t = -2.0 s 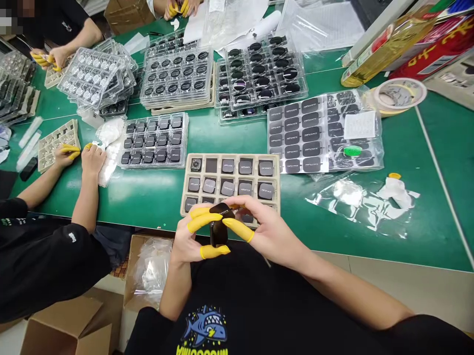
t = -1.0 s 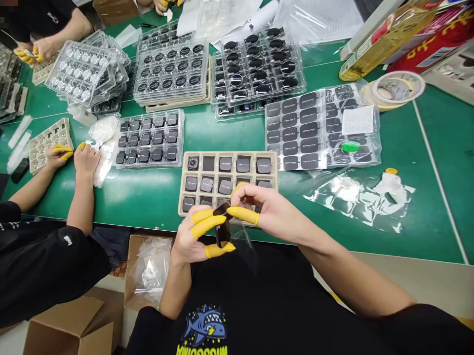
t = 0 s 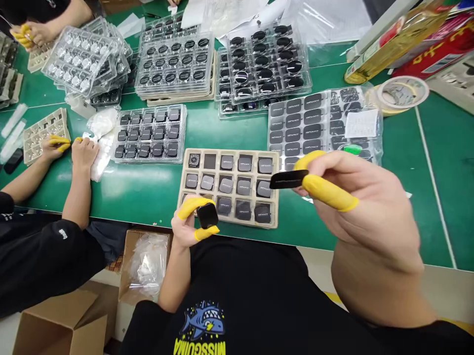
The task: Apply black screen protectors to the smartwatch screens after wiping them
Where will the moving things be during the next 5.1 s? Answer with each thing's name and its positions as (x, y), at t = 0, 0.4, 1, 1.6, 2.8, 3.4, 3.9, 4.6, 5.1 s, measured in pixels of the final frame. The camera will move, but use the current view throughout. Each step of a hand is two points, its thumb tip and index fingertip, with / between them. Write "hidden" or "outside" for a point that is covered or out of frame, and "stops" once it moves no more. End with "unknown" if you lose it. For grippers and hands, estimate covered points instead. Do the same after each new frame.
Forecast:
black square smartwatch: (207, 215) (215, 214) (214, 214) (214, 213) (213, 213) (213, 212) (212, 212) (215, 212) (223, 216)
black screen protector: (288, 179) (228, 205) (213, 210) (212, 209) (211, 211) (211, 211) (211, 211) (215, 212) (223, 216)
left hand: (220, 234)/(207, 204) (231, 237)/(212, 201) (228, 242)/(211, 200) (227, 240)/(210, 201) (229, 235)/(208, 202) (228, 238)/(207, 202) (227, 235)/(209, 200) (222, 237)/(210, 200) (234, 236)/(223, 207)
right hand: (298, 184)/(303, 184) (236, 202)/(242, 205) (220, 209)/(230, 211) (218, 210)/(228, 212) (215, 213)/(225, 212) (214, 212)/(224, 212) (215, 210)/(224, 210) (203, 232)/(215, 214) (205, 220)/(213, 222)

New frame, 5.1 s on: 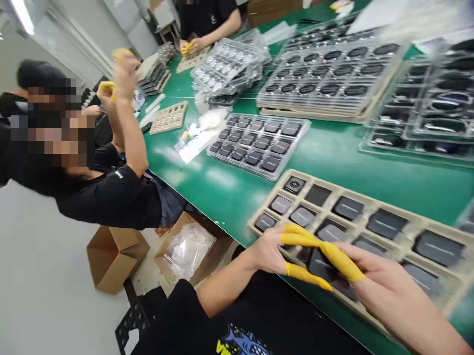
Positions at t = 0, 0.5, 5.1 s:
black square smartwatch: (323, 264) (303, 255) (316, 189)
black screen protector: (323, 264) (303, 255) (316, 189)
left hand: (323, 295)/(316, 251) (306, 284)/(300, 246) (226, 262)/(223, 247)
right hand: (307, 255)/(313, 263) (290, 246)/(288, 252) unknown

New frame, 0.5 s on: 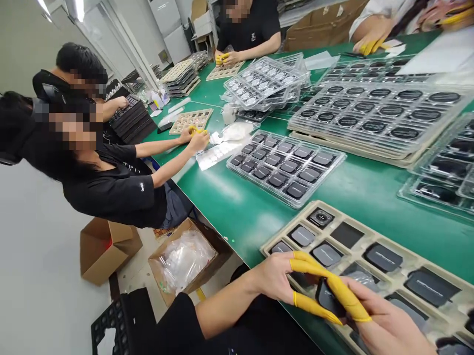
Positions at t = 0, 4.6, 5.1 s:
black square smartwatch: (330, 297) (347, 223) (347, 223)
black screen protector: (330, 297) (347, 223) (347, 223)
left hand: (331, 330)/(323, 283) (230, 280)/(229, 262) (251, 261)/(237, 253)

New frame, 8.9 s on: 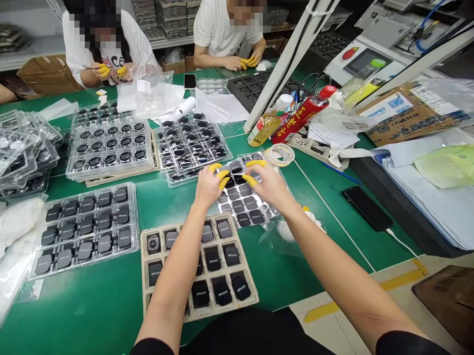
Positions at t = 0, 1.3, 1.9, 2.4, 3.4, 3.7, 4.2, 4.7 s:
sheet of black screen protectors: (240, 194) (240, 194) (240, 194) (240, 195) (245, 195) (274, 179) outside outside
right hand: (246, 176)/(245, 176) (238, 177)/(239, 160) (238, 179)/(238, 159) (236, 181)/(235, 164) (267, 167)/(261, 167) (317, 166)/(318, 136) outside/(362, 232) outside/(322, 321)

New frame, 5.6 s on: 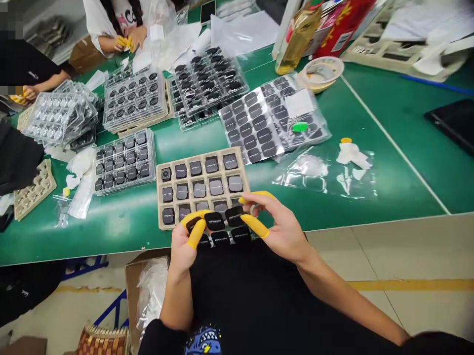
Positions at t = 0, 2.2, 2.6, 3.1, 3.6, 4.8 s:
black square smartwatch: (167, 175) (221, 225) (216, 226) (221, 233) (224, 222) (213, 225)
sheet of black screen protectors: (221, 226) hidden (228, 234) (234, 238) (234, 231) (229, 231)
right hand: (242, 216)/(238, 199) (216, 230)/(220, 214) (215, 236)/(222, 222) (220, 229)/(230, 222) (229, 219)/(234, 222) (311, 172)/(315, 177)

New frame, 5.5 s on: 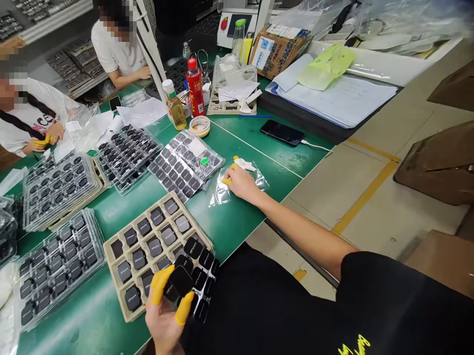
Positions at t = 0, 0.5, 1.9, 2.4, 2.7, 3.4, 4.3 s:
black square smartwatch: (181, 281) (177, 267) (170, 302) (167, 302) (169, 294) (168, 296) (166, 298)
sheet of black screen protectors: (195, 279) (189, 273) (187, 305) (183, 304) (179, 290) (176, 291) (175, 294)
white wiping cloth: (243, 165) (248, 167) (173, 286) (162, 290) (185, 282) (179, 288) (181, 284)
left hand: (184, 293)/(162, 273) (187, 278)/(168, 261) (196, 308)/(176, 278) (190, 307)/(173, 275) (187, 313)/(165, 281) (183, 318)/(165, 282) (179, 314)/(162, 280)
right hand: (219, 180)/(221, 174) (253, 168)/(249, 165) (185, 277)/(176, 285) (175, 280)/(169, 290) (190, 271)/(192, 278) (190, 275)/(189, 287) (190, 268)/(190, 279)

